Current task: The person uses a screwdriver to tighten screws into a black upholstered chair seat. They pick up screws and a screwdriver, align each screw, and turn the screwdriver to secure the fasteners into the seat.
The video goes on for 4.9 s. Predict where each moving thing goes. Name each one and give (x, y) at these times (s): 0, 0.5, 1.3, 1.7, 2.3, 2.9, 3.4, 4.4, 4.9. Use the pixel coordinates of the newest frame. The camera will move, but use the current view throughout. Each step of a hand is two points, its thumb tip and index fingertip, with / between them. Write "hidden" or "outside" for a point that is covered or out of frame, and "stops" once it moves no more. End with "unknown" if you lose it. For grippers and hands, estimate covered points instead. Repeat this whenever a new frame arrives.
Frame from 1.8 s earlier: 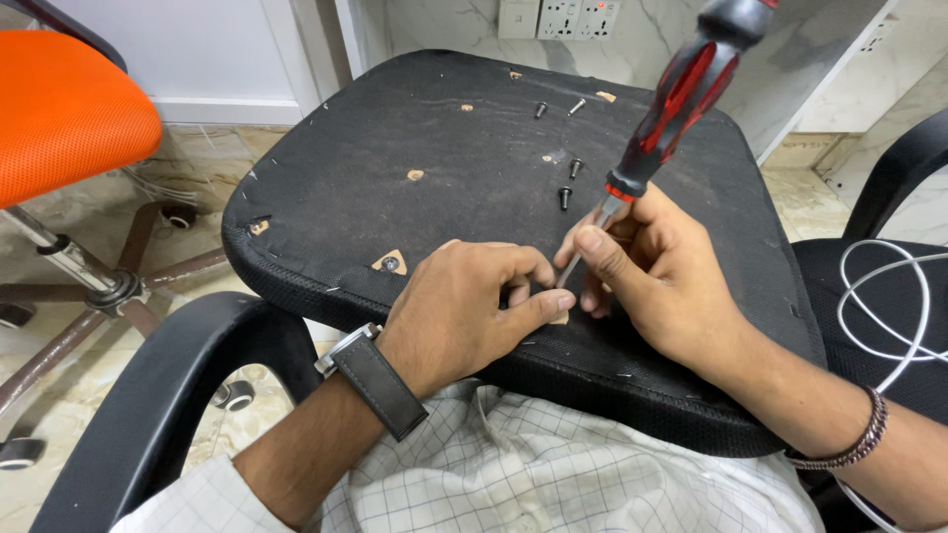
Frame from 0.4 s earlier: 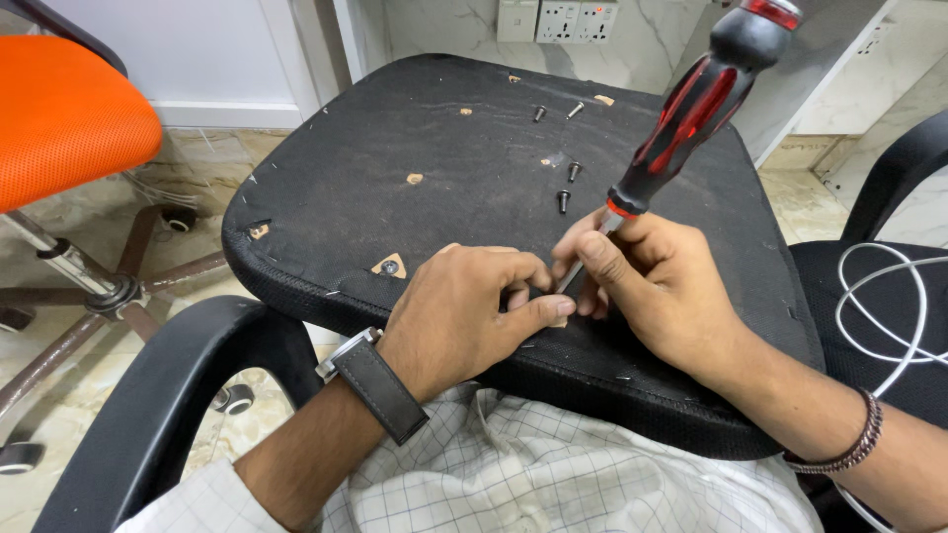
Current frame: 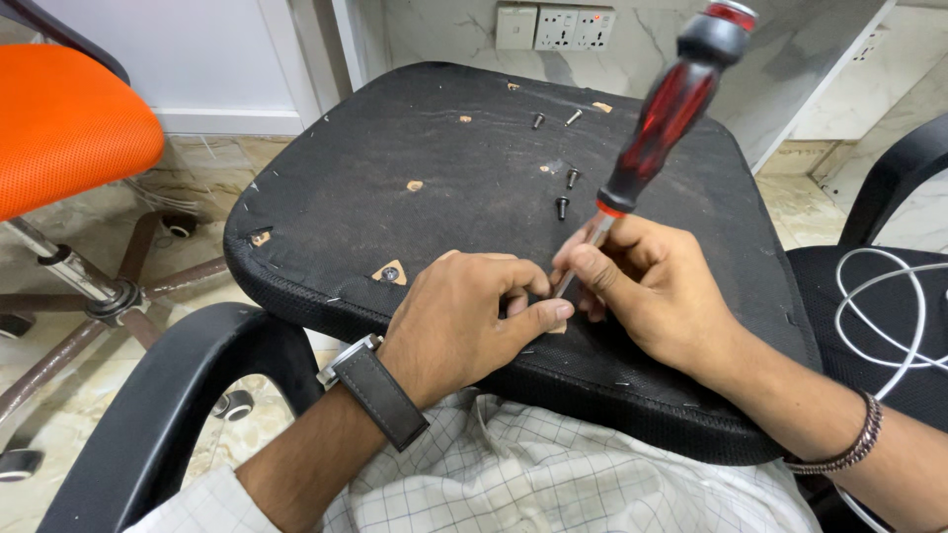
red and black screwdriver: (644, 157) (633, 157) (613, 154) (617, 154) (612, 154) (621, 152) (649, 159) (633, 154) (636, 160)
right hand: (576, 252)/(565, 262) (585, 248)/(556, 256) (573, 259)/(556, 256) (576, 255)/(550, 250) (571, 257)/(545, 246) (571, 266)/(557, 256) stops

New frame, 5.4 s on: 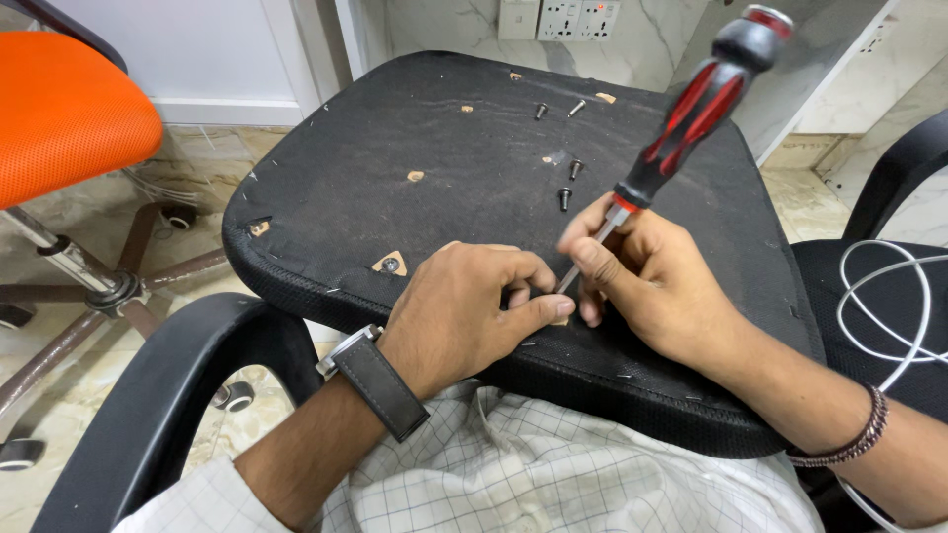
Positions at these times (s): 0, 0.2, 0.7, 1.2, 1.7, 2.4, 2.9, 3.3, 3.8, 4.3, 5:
red and black screwdriver: (662, 155) (641, 147) (626, 144) (647, 147) (626, 143) (628, 146) (628, 143) (643, 147) (650, 149) (637, 148) (635, 149)

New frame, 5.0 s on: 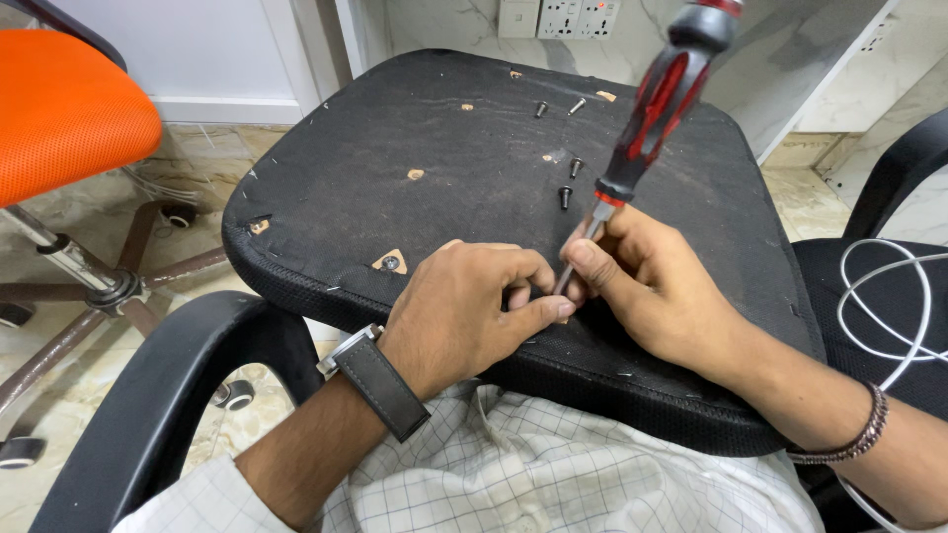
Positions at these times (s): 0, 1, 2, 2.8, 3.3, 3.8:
red and black screwdriver: (637, 147) (649, 145) (649, 149) (656, 152) stops
right hand: (576, 250)/(566, 255) (587, 242)/(560, 240) (580, 253)/(574, 253) (594, 238)/(566, 245) (578, 251)/(580, 252) (587, 235)/(583, 244)

